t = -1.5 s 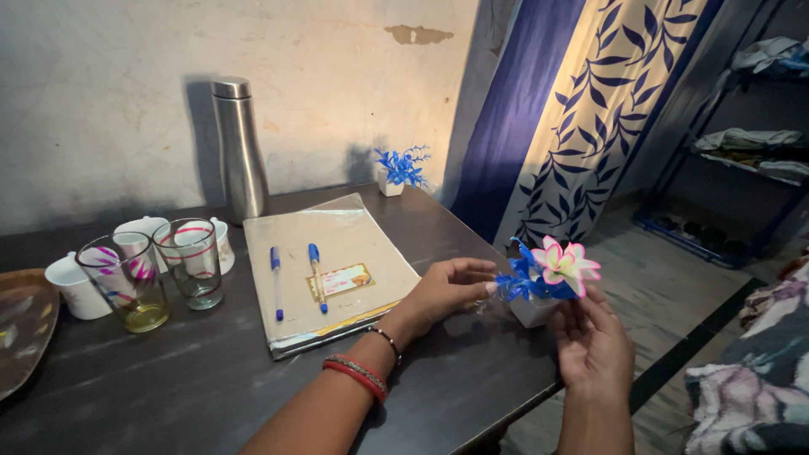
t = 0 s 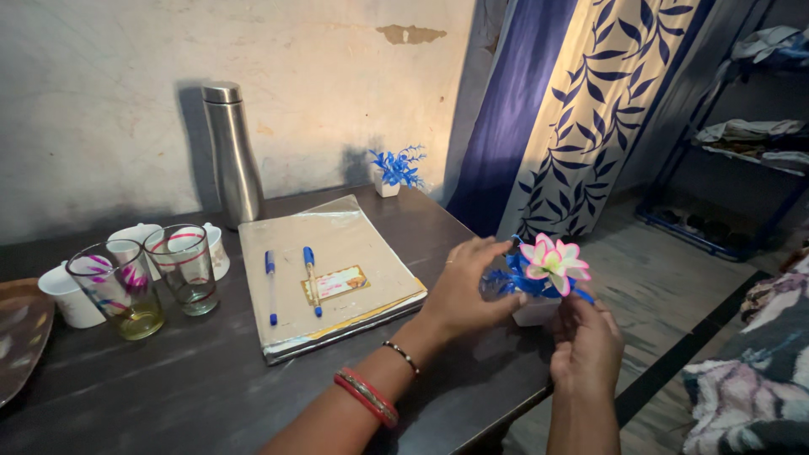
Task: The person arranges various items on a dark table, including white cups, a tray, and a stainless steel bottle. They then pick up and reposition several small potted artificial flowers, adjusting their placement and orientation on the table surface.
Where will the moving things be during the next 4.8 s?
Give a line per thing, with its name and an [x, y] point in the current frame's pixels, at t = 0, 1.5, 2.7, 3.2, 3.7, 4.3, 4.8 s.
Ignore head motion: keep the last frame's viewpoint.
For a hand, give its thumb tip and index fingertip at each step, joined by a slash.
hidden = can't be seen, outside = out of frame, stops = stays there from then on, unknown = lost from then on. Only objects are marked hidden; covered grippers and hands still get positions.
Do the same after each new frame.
pink flower with blue leaves in white pot: [544, 283] [518, 252] stops
blue artificial plant in white pot: [393, 172] [393, 172] [393, 172] [393, 172] [372, 166] stops
left hand: [519, 298]/[505, 243] [379, 188]/[385, 181] [343, 163]/[351, 169] [342, 170]/[347, 177] [340, 176]/[346, 182] [343, 183]/[348, 188] [342, 187]/[344, 191]
right hand: [574, 295]/[582, 289] [407, 205]/[408, 189] [421, 184]/[438, 165] [398, 186]/[407, 186] [380, 165]/[381, 172] [367, 191]/[374, 184] [374, 193]/[376, 187]

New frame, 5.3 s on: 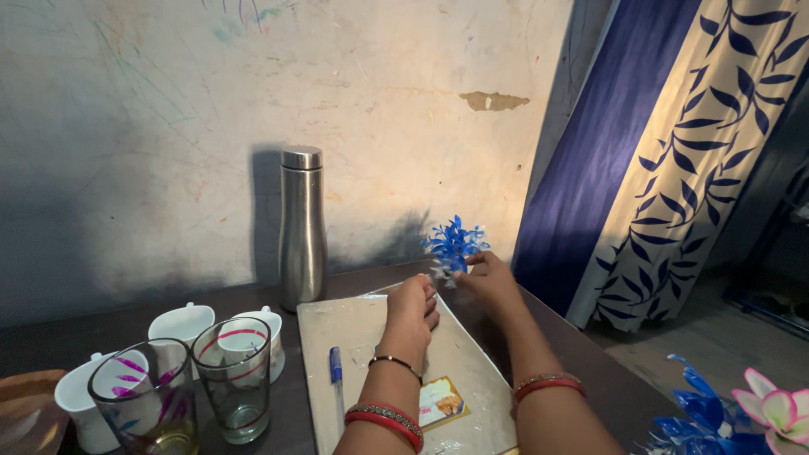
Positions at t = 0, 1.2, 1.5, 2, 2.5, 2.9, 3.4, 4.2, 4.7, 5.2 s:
pink flower with blue leaves in white pot: [740, 420] [740, 420] [740, 420] [740, 420] [716, 431] [669, 410] [659, 403] [690, 408] stops
blue artificial plant in white pot: [455, 252] [481, 256] stops
left hand: [425, 275]/[429, 280] [427, 274]/[432, 278] [439, 278]/[440, 283] [674, 453]/[662, 367] [636, 385]/[640, 370] [598, 380]/[599, 339] [604, 442]/[567, 421] outside/[646, 416] [628, 416]/[614, 370] [459, 316]/[465, 302]
right hand: [459, 276]/[467, 265] [493, 282]/[499, 270] [481, 276]/[499, 257] [658, 191]/[682, 132] [729, 348]/[723, 320] [672, 444]/[668, 386] [661, 454]/[691, 393] outside/[725, 400] [738, 436]/outside [524, 327]/[516, 258]

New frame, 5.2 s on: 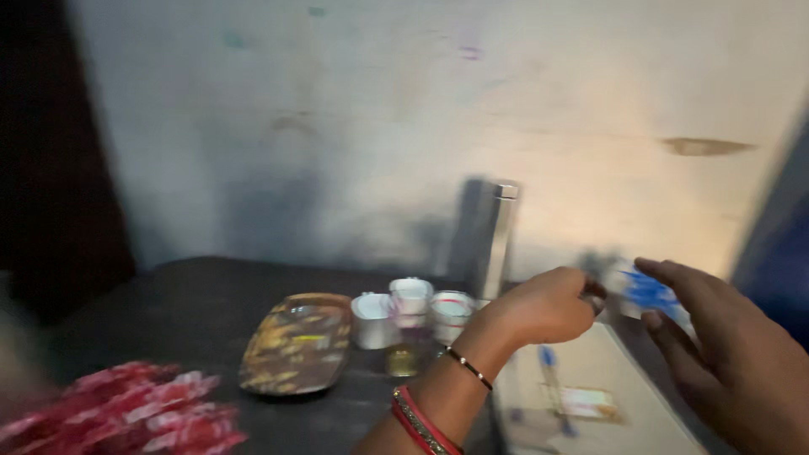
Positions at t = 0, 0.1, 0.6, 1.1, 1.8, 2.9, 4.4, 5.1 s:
steel electric kettle with black handle: [15, 360] [15, 360] [15, 360] [15, 360] outside [460, 332] [504, 360] [504, 360]
red artificial flowers in white pot: [95, 423] [95, 423] [95, 423] [95, 423] [95, 423] [95, 423] [95, 423] outside
red artificial flowers in white pot: [183, 427] [183, 427] [183, 427] [183, 427] [183, 427] [183, 427] [183, 427] outside
left hand: [596, 306]/[604, 300] [565, 297]/[568, 295] [317, 287]/[322, 255] outside outside [369, 362]/[337, 291] [18, 431]/[9, 320] [130, 439]/[156, 368]
right hand: [650, 319]/[654, 267] [593, 319]/[587, 282] [351, 316]/[340, 296] [65, 393]/[67, 360] [216, 355]/[215, 314] [517, 352]/[521, 273] [352, 432]/[413, 343] outside/[229, 392]

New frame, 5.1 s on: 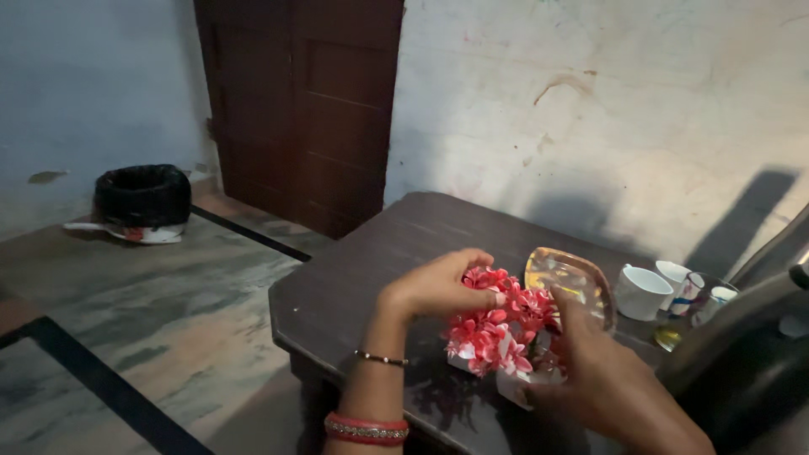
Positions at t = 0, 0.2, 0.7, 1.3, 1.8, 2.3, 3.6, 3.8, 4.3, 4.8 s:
red artificial flowers in white pot: [478, 322] [464, 310] [364, 265] [367, 251] [359, 241] [362, 247] stops
red artificial flowers in white pot: [531, 348] [515, 332] [444, 272] [447, 251] [438, 208] [435, 190] [423, 185] [425, 184] [422, 183] [430, 186]
left hand: [500, 300]/[487, 259] [468, 284]/[464, 249] [364, 237]/[357, 221] [367, 281]/[336, 213] [355, 261]/[321, 207] [355, 268]/[330, 206] [350, 271]/[327, 214] [350, 269]/[328, 211] [341, 274]/[321, 216] [344, 277]/[325, 222]
right hand: [527, 393]/[561, 294] [495, 364]/[544, 285] [430, 296]/[490, 235] [426, 279]/[438, 241] [428, 226]/[433, 218] [428, 212]/[434, 202] [420, 206]/[434, 191] [418, 206]/[428, 190] [411, 203]/[421, 197] [422, 208]/[432, 201]

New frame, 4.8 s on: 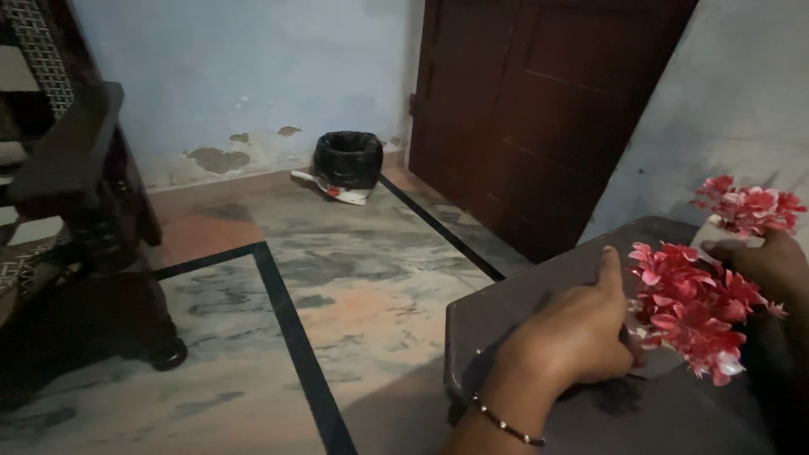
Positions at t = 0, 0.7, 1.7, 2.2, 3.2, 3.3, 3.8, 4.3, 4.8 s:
red artificial flowers in white pot: [740, 217] [746, 218] [753, 218] [771, 209] [759, 206] [763, 206] [757, 202] [785, 209] [785, 209]
left hand: [623, 359]/[597, 251] [631, 359]/[616, 305] [622, 352]/[613, 305] [629, 362]/[616, 299] [642, 374]/[635, 304] [638, 370]/[631, 306] [641, 369]/[632, 298] [634, 373]/[624, 297] [630, 351]/[639, 300]
right hand: [713, 249]/[733, 241] [710, 246]/[728, 239] [715, 250]/[755, 240] [719, 246]/[765, 230] [722, 250]/[753, 231] [719, 245]/[751, 231] [725, 242]/[755, 224] [726, 259]/[762, 247] [739, 348]/[708, 323]

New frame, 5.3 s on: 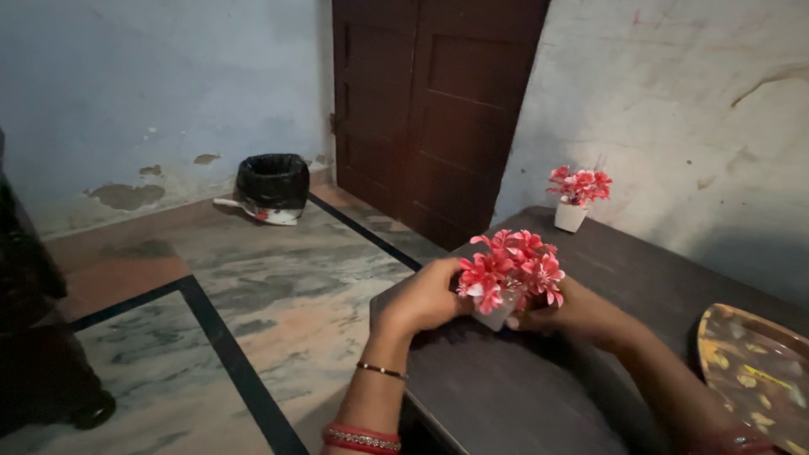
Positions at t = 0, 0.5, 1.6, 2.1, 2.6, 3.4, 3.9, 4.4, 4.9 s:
red artificial flowers in white pot: [508, 279] [485, 279] [471, 283] stops
left hand: [482, 305]/[484, 281] [459, 306]/[463, 281] [446, 310]/[459, 270] [451, 309]/[462, 270] [417, 259]/[429, 238] [429, 237]/[452, 249] [474, 262]/[488, 247] [469, 263]/[476, 250] [453, 234]/[480, 231]
right hand: [518, 320]/[513, 293] [491, 326]/[482, 294] [479, 330]/[468, 296] [479, 327]/[484, 311] [504, 314]/[491, 293] [504, 311]/[489, 303] [552, 242]/[535, 226] [525, 277]/[506, 254] [535, 274]/[516, 257]

